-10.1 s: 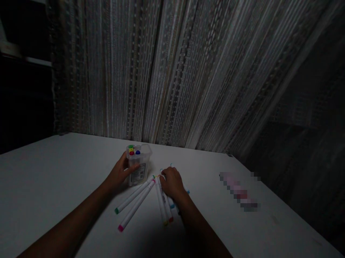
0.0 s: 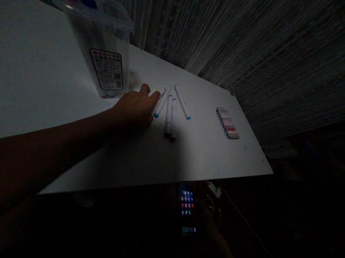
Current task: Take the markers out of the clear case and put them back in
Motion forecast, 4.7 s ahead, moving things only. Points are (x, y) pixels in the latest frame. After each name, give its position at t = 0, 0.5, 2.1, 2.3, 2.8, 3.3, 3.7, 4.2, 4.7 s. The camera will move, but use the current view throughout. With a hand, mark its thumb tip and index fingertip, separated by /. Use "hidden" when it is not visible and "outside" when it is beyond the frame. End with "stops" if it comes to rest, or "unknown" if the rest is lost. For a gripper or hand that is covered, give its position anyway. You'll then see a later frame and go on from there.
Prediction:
orange-capped and yellow-capped white markers: (156, 96) (160, 75) (129, 94) (131, 97) (131, 99) (131, 99) (131, 99) (130, 99) hidden
left hand: (152, 114)/(159, 94) (159, 85)/(155, 73) (148, 87)/(145, 95) (151, 90)/(145, 99) (150, 93)/(144, 101) stops
right hand: (196, 201)/(193, 196) (195, 200)/(193, 195) (194, 200)/(192, 196) (193, 197)/(192, 194) (191, 198)/(190, 193) (192, 199)/(191, 194) (190, 198)/(189, 194) (189, 191)/(188, 192) (189, 189)/(188, 189)

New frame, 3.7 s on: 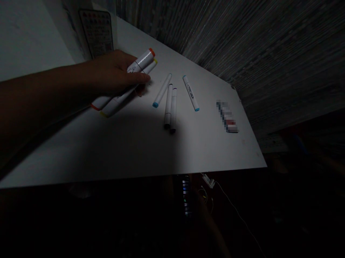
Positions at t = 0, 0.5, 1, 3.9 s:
orange-capped and yellow-capped white markers: (126, 83) (126, 84) hidden (127, 76)
right hand: (187, 189)/(186, 185) (186, 183)/(185, 183) (186, 181)/(185, 181) (186, 191)/(187, 185)

